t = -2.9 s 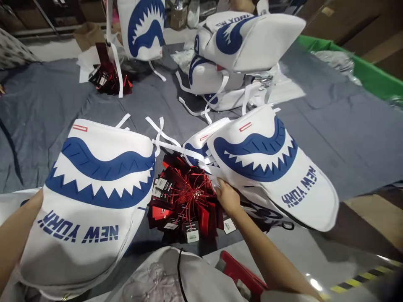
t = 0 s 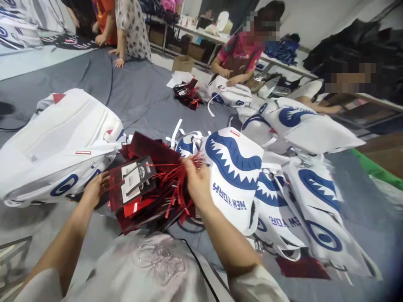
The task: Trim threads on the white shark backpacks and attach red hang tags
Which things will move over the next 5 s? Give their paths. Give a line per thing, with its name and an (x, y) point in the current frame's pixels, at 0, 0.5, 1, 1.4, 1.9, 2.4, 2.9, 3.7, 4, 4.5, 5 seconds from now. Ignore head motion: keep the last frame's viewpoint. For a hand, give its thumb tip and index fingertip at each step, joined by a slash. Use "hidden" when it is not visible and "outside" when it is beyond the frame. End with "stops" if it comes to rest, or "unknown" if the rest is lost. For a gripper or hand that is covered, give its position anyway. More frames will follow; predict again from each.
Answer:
bundle of red hang tags: (154, 185) (150, 173) (146, 176) (144, 169) stops
left hand: (106, 173)/(112, 173) (146, 172)/(149, 172) (150, 170)/(148, 172) (137, 167)/(138, 169) (167, 204)/(169, 208) (175, 202)/(177, 206) (176, 205)/(178, 204) (180, 208)/(180, 210) (182, 208)/(181, 209) (176, 203)/(175, 205) (177, 207)/(177, 208)
right hand: (185, 159)/(180, 163) (160, 162)/(160, 164) (155, 163)/(156, 164) (151, 160)/(152, 160) (182, 210)/(182, 202) (184, 212)/(181, 205) (187, 220)/(183, 219) (184, 205)/(185, 209) (183, 206)/(185, 208) (186, 213)/(187, 215) (190, 207)/(190, 210)

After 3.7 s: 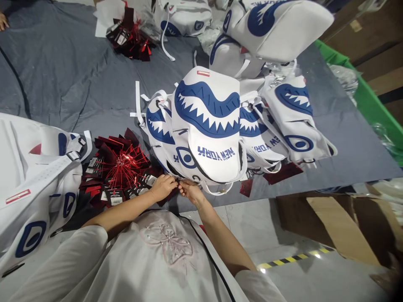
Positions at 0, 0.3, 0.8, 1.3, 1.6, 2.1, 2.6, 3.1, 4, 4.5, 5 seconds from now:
single red hang tag: (169, 191) (168, 193) (169, 192) (170, 195) (169, 196) (168, 194) (166, 195) (165, 196) (168, 198) stops
right hand: (178, 182)/(181, 184) (177, 182)/(180, 182) (183, 185)/(185, 186) (185, 179)/(186, 180) (183, 185)/(181, 185) (181, 182)/(179, 184) (178, 185)/(175, 188) (176, 187)/(173, 191) (176, 186)/(177, 187) stops

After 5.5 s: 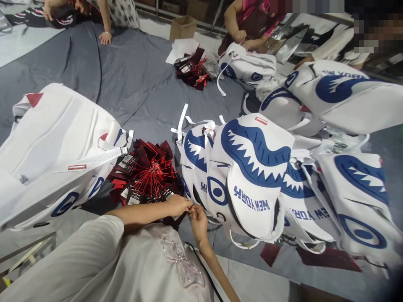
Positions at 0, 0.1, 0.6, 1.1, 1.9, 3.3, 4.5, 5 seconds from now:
single red hang tag: (176, 220) (176, 220) (176, 220) (179, 211) (180, 217) (202, 232) (192, 229) (184, 228)
left hand: (187, 210)/(187, 209) (187, 211)/(187, 211) (187, 208)/(188, 208) (179, 197)/(182, 188) (179, 188)/(181, 183) (207, 209)/(206, 206) (212, 218)/(214, 223) (212, 220)/(214, 220)
right hand: (192, 209)/(191, 210) (193, 210)/(191, 210) (193, 209)/(192, 208) (192, 207)/(190, 204) (190, 210)/(186, 214) (227, 228)/(219, 222) (221, 225)/(213, 223) unknown

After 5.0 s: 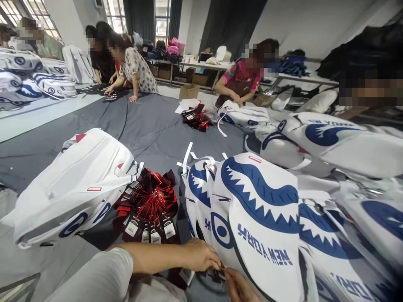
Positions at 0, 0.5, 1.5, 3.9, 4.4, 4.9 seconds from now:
left hand: (219, 269)/(221, 270) (218, 272)/(220, 274) (215, 278)/(215, 277) (212, 271)/(215, 275) (214, 275)/(213, 271) (217, 275)/(218, 272)

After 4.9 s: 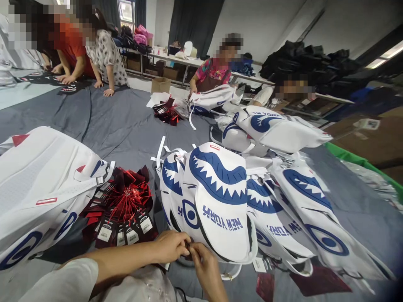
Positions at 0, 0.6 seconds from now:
left hand: (188, 252)/(189, 249) (187, 257)/(189, 259)

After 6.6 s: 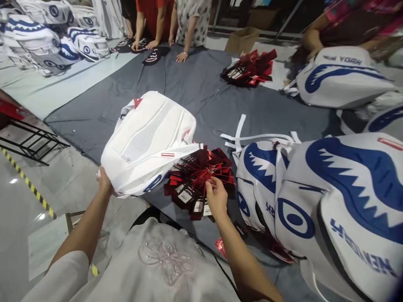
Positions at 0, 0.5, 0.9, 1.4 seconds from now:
white shark backpack with mesh back panel: (148, 147) (142, 131) (140, 131) (146, 136)
left hand: (102, 165)/(108, 169) (117, 151)/(109, 146) (122, 149)/(118, 142) (169, 190)/(175, 189)
right hand: (203, 181)/(205, 177) (161, 152)/(168, 149) (176, 156)/(178, 155) (224, 181)/(223, 177)

